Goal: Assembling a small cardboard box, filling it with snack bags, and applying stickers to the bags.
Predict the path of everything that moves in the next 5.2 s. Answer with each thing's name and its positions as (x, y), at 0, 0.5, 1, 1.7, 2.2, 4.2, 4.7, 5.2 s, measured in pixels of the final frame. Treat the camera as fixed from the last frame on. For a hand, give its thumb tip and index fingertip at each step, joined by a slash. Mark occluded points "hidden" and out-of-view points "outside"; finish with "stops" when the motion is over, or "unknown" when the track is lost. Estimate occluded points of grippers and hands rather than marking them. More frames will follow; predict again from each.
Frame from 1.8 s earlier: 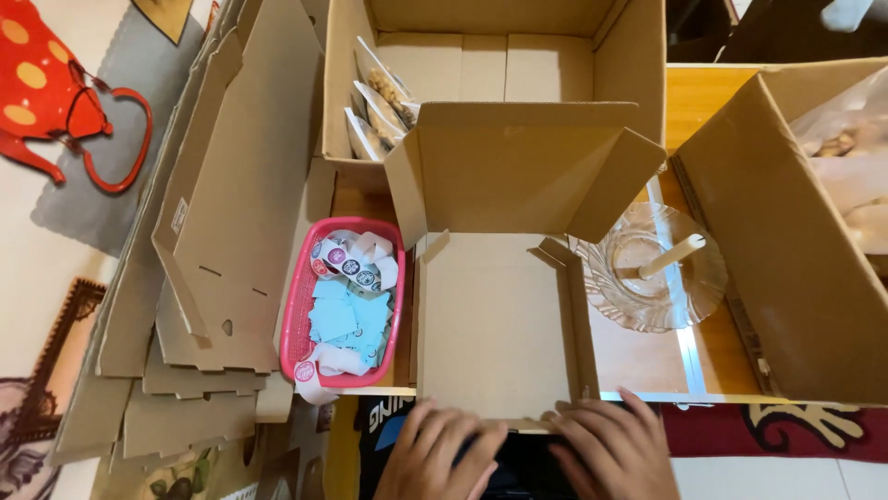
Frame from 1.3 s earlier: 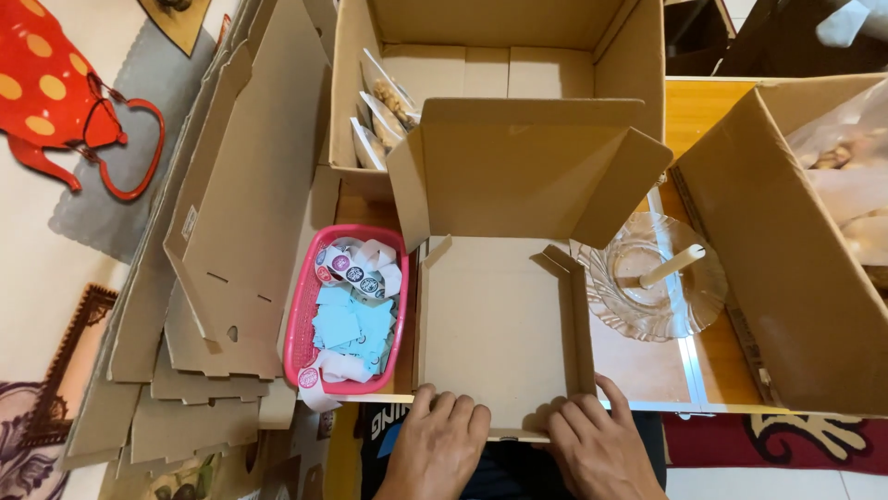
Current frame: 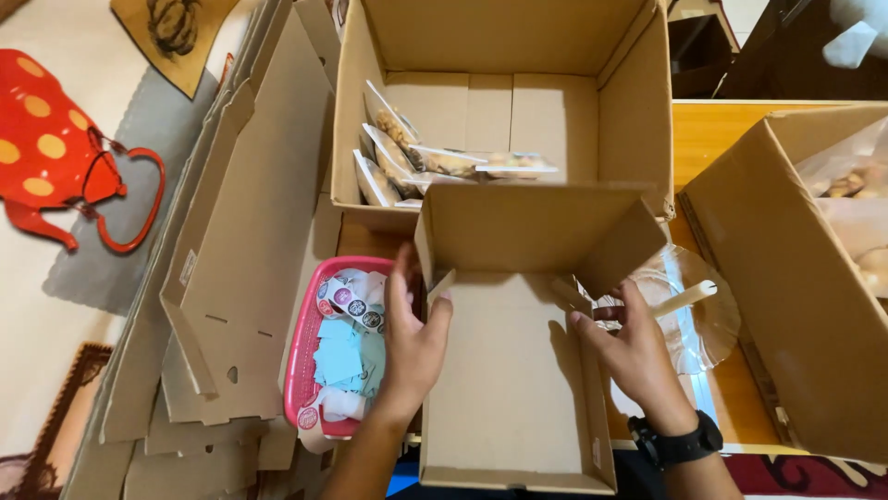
small cardboard box with lid: (516, 340) (517, 357) (520, 362) (525, 364) (520, 354) (511, 319) (511, 319) hidden
bag of colorful snacks with blue label: (513, 161) (513, 161) (513, 161) (513, 161) (513, 161) (513, 154) (516, 154) (674, 70)
left hand: (446, 296)/(404, 247) (443, 314)/(417, 270) (443, 323)/(420, 283) (474, 315)/(436, 267) (448, 321)/(416, 269) unknown
right hand: (576, 315)/(612, 275) (590, 329)/(606, 319) (599, 336)/(607, 325) (596, 342)/(619, 271) (636, 352)/(661, 285) (559, 177)/(559, 165) (553, 159)/(555, 152) (771, 22)/(760, 15)

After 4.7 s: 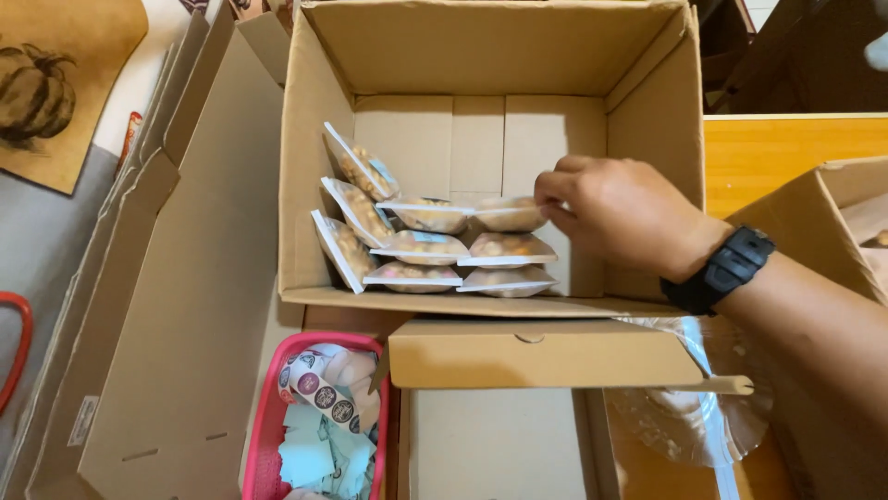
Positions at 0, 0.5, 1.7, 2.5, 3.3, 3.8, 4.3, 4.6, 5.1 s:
bag of colorful snacks with blue label: (508, 212) (725, 167) (553, 481) (558, 480) stops
right hand: (553, 217)/(555, 207) (875, 106)/(860, 96) outside/(637, 460) outside/(604, 457) outside outside outside outside outside

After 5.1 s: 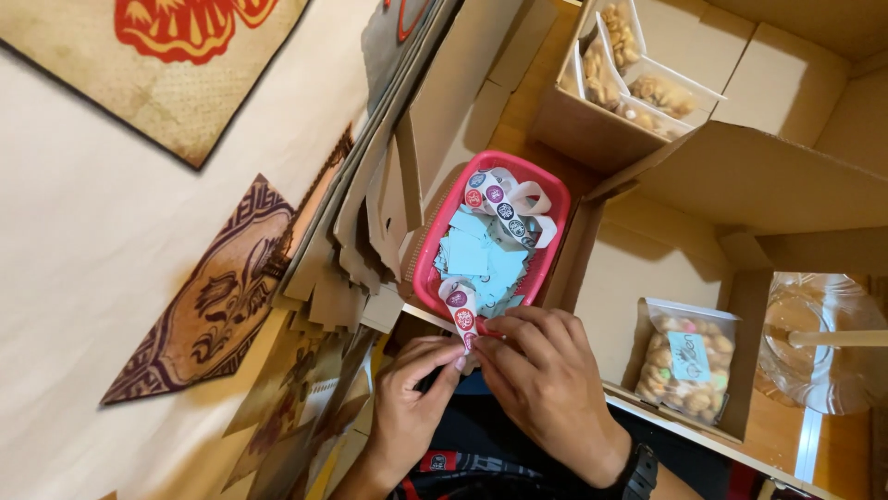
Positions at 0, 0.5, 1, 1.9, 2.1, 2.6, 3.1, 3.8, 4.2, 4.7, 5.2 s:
round pink sticker: (468, 346) (538, 362) (599, 397) (727, 393) (748, 385) (761, 355) (726, 340) (717, 339) (710, 337) (716, 336) (724, 336)
left hand: (461, 360)/(468, 344) (450, 354)/(438, 335) (595, 400)/(594, 404) (731, 400)/(722, 393) (751, 388)/(741, 385) (757, 363)/(753, 349) (718, 381)/(734, 337) (709, 384)/(722, 335) (708, 381)/(720, 336) (741, 380)/(738, 331) (736, 377)/(737, 330)
right hand: (473, 355)/(478, 340) (541, 359)/(555, 352) (613, 416)/(621, 413) (752, 409)/(750, 397) (774, 395)/(771, 381) (789, 364)/(777, 364) (763, 347)/(737, 350) (740, 340)/(735, 347) (726, 337)/(733, 343) (763, 374)/(762, 341) (742, 387)/(759, 346)

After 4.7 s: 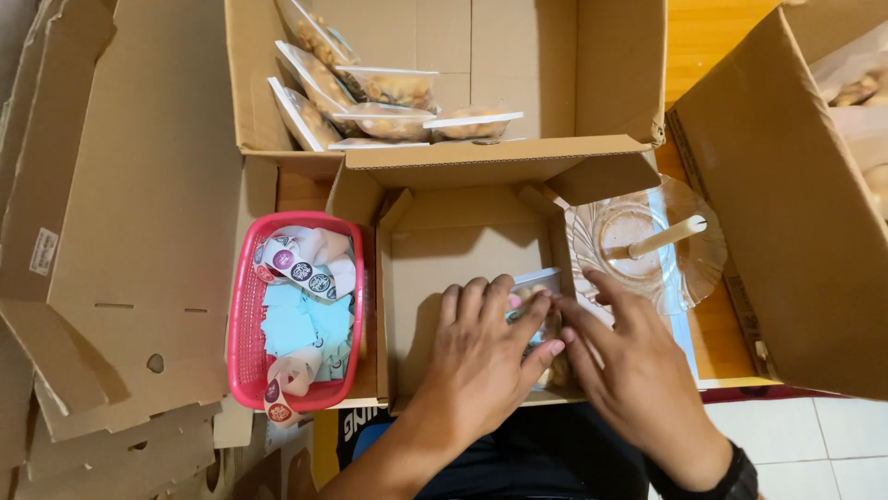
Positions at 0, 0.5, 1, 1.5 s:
left hand: (558, 342)/(544, 293) (557, 340)/(545, 291) (459, 344)/(453, 343) (326, 256)/(331, 247)
right hand: (571, 330)/(562, 295) (559, 351)/(558, 304) (580, 367)/(587, 376) (589, 373)/(597, 318)

